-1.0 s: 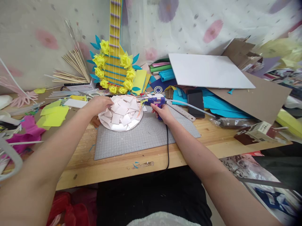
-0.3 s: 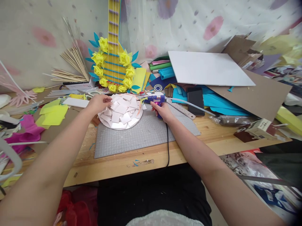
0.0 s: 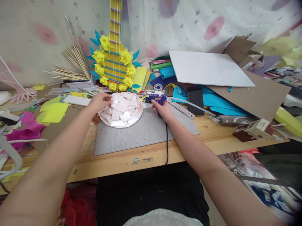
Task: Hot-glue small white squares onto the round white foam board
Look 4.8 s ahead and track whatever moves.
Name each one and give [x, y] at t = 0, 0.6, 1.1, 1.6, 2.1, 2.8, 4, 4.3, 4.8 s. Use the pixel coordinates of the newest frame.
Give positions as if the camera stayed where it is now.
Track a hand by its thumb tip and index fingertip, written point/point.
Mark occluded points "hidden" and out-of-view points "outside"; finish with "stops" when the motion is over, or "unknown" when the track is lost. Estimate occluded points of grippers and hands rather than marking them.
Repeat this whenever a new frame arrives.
blue hot glue gun: [157, 99] [164, 96] [165, 95] [166, 95] [152, 101] stops
small white foam square: hidden hidden hidden [144, 96] [128, 102] [130, 102] stops
left hand: [112, 103]/[113, 100] [146, 108]/[146, 101] [147, 110]/[145, 103] [148, 101]/[146, 95] [125, 99]/[126, 103] [128, 101]/[129, 101] stops
right hand: [151, 100]/[153, 105] [158, 96]/[158, 100] [159, 95]/[159, 98] [160, 95]/[159, 99] [146, 104]/[149, 111] [145, 105]/[151, 112] [146, 105]/[152, 113] [146, 106]/[149, 113] [146, 106]/[152, 111]

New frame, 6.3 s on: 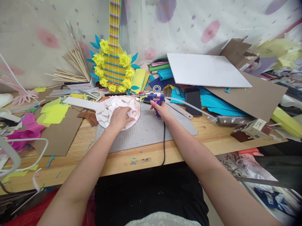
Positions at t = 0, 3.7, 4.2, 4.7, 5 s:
blue hot glue gun: [156, 99] [173, 91] [174, 91] [175, 91] [161, 95]
small white foam square: hidden [155, 94] [155, 94] [153, 89] [130, 94]
left hand: [134, 120]/[133, 112] [151, 103]/[153, 100] [150, 95]/[151, 92] [152, 92]/[152, 92] [130, 95]/[131, 97]
right hand: [149, 100]/[152, 107] [168, 90]/[167, 95] unknown

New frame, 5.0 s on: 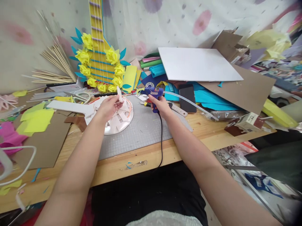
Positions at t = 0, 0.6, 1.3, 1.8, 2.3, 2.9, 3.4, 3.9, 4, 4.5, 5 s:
blue hot glue gun: [154, 94] [137, 107] [135, 108] [137, 103] [135, 106] [136, 106] [135, 107] [147, 97] [147, 96] [146, 99] [146, 99]
small white foam square: [120, 94] [111, 110] [112, 110] [113, 112] [114, 115] [113, 114] [113, 115] [101, 99] [107, 93] [116, 100] [118, 101]
left hand: [121, 95]/[122, 98] [112, 110]/[112, 109] [112, 110]/[113, 110] [115, 112]/[115, 114] [115, 111]/[116, 115] [115, 112]/[115, 115] [114, 112]/[114, 115] [103, 102]/[105, 102] [107, 100]/[109, 98] [114, 103]/[116, 99] [116, 106]/[117, 102]
right hand: [148, 94]/[148, 98] [132, 111]/[137, 115] [129, 112]/[137, 115] [131, 106]/[139, 111] [129, 111]/[135, 113] [130, 110]/[135, 111] [129, 112]/[135, 112] [140, 100]/[143, 105] [141, 99]/[143, 105] [139, 101]/[142, 107] [139, 101]/[141, 107]

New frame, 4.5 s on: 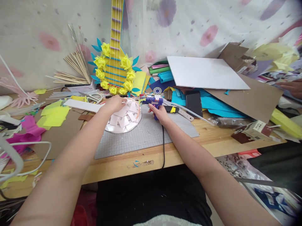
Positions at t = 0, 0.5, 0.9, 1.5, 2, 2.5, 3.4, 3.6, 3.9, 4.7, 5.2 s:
blue hot glue gun: [154, 102] [154, 101] [155, 102] [152, 111] [145, 111] [160, 100] [174, 94] [163, 98] [154, 103] [147, 108] [148, 106]
small white foam square: hidden hidden hidden hidden hidden hidden [145, 89] [136, 94] [119, 104] [125, 108] [127, 111]
left hand: [124, 104]/[125, 101] [125, 107]/[126, 104] [124, 102]/[125, 102] [166, 103]/[168, 100] [162, 103]/[165, 102] [147, 85]/[150, 84] [146, 92]/[147, 92] [134, 89]/[136, 92] [119, 99]/[119, 102] [126, 106]/[126, 107] [128, 108]/[129, 110]
right hand: [148, 104]/[150, 109] [148, 104]/[149, 109] [149, 103]/[150, 109] [143, 112]/[145, 115] [141, 115]/[143, 117] [154, 103]/[156, 106] [167, 92]/[166, 97] [159, 95]/[158, 101] [150, 103]/[150, 108] [143, 111]/[146, 116] [143, 109]/[147, 114]

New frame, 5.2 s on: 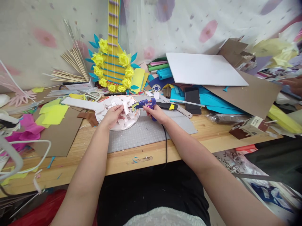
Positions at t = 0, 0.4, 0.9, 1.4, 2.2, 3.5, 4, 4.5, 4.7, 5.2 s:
blue hot glue gun: [146, 104] [147, 102] [145, 106] [146, 106] [150, 101] [156, 98] stops
round white foam board with neck: [118, 112] [118, 112] [118, 112] [118, 112] [118, 112] [127, 109] stops
small white foam square: [126, 108] [128, 110] [126, 109] [125, 108] [114, 101] [118, 112] stops
left hand: [127, 105]/[127, 107] [130, 107]/[129, 111] [127, 104]/[124, 110] [128, 105]/[126, 109] [113, 98]/[114, 101] [119, 115]/[120, 110] [119, 115]/[117, 112] stops
right hand: [142, 106]/[146, 111] [142, 104]/[148, 111] [141, 108]/[145, 113] [141, 109]/[145, 113] [145, 104]/[147, 110] [151, 98]/[152, 101] stops

